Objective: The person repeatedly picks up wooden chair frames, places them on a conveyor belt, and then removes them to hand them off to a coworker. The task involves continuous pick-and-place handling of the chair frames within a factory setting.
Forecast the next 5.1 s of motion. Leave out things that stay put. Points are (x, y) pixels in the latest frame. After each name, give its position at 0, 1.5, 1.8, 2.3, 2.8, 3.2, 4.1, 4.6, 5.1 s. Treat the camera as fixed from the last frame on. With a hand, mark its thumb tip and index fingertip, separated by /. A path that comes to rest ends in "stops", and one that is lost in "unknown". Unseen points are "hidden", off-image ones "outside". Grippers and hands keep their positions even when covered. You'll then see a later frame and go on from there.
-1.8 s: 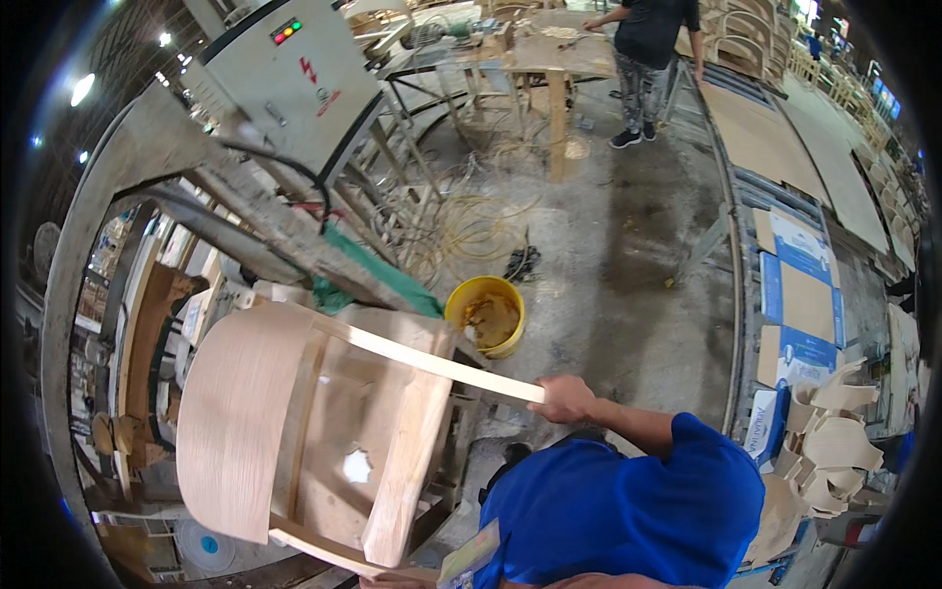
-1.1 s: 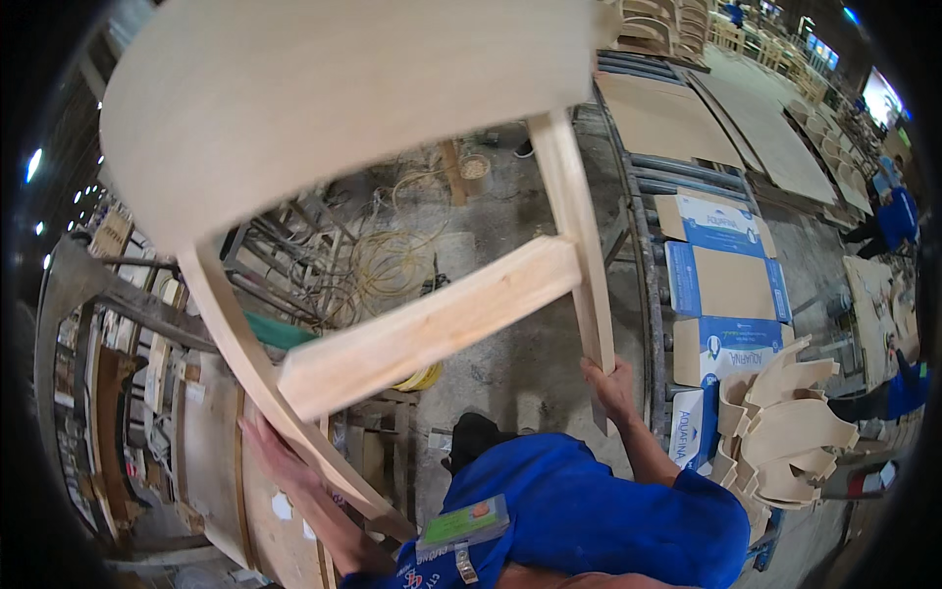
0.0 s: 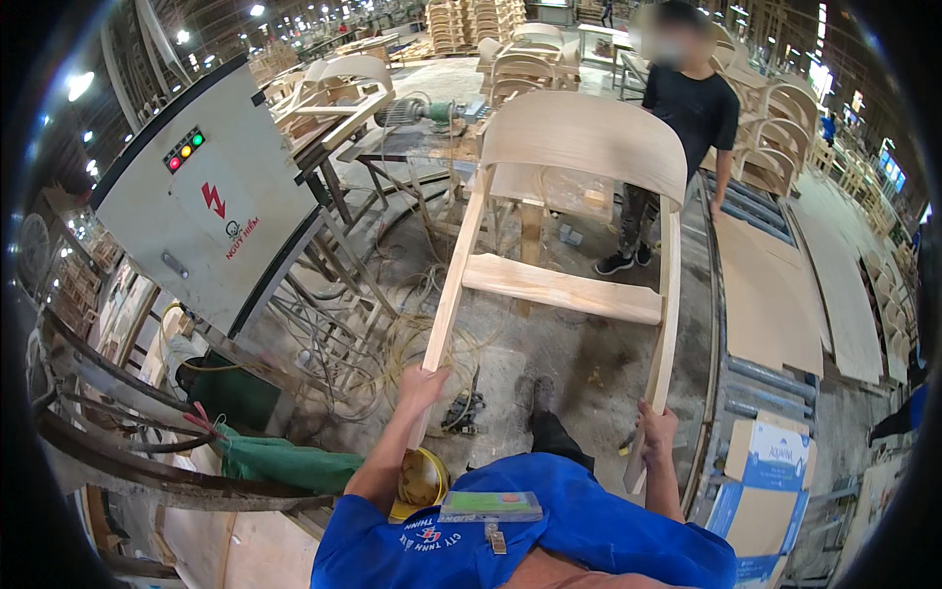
wooden chair frame with curved backrest: (562, 287) (540, 155) (540, 151) hidden hidden hidden hidden hidden hidden
left hand: (448, 368)/(441, 378) (473, 184)/(464, 193) (467, 214)/(454, 209) (458, 549)/(460, 562) (574, 519)/(584, 515) outside outside unknown
right hand: (640, 400)/(643, 406) (593, 203)/(601, 210) (586, 202)/(600, 196) (466, 411)/(454, 406) (452, 528)/(441, 528) (435, 585)/(428, 582) outside unknown

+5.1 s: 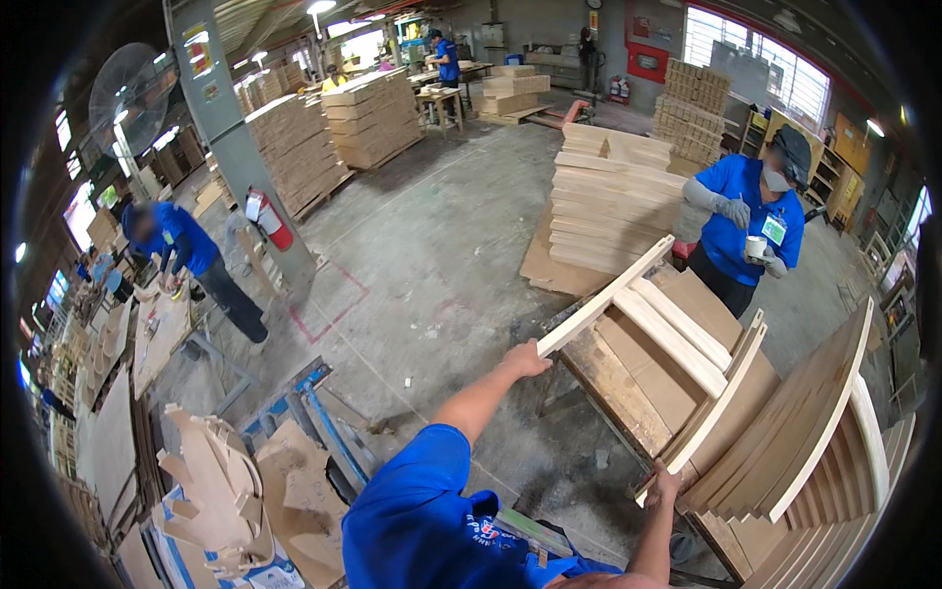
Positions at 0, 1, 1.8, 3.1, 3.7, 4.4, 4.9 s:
H-shaped wooden chair leg frame: (670, 342) (601, 407) outside hidden hidden hidden hidden
curved plywood backrest panel: (215, 480) (215, 480) (215, 480) (215, 480) (211, 474) (81, 480) hidden
left hand: (548, 358)/(533, 342) (470, 421)/(470, 422) outside unknown
right hand: (657, 458)/(661, 457) outside outside outside (234, 546)/(228, 534) unknown

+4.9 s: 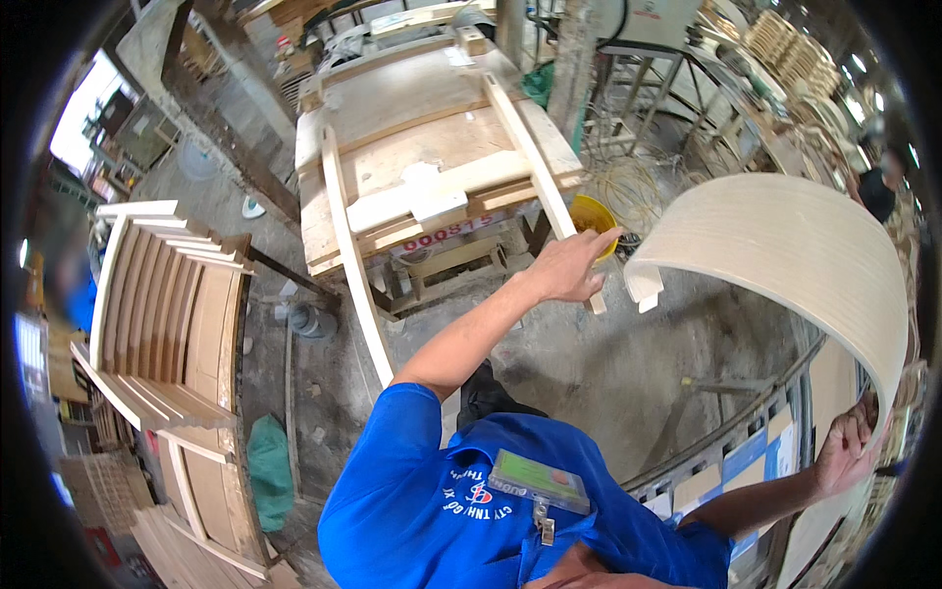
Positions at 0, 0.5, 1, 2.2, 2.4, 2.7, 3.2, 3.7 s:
curved plywood backrest panel: (795, 243) (553, 32) (388, 49) (388, 77) stops
left hand: (608, 278)/(610, 230) (455, 138)/(444, 123) (307, 116)/(291, 87) (309, 116)/(298, 98) (309, 118)/(298, 102) (314, 113)/(303, 99) (319, 117)/(308, 103) (316, 126)/(301, 103)
right hand: (887, 420)/(879, 426) (779, 118)/(764, 100) (522, 55)/(522, 45) (506, 64)/(510, 54) (507, 60)/(509, 48) (512, 60)/(512, 47) (513, 69)/(514, 55) (493, 60)/(494, 56)

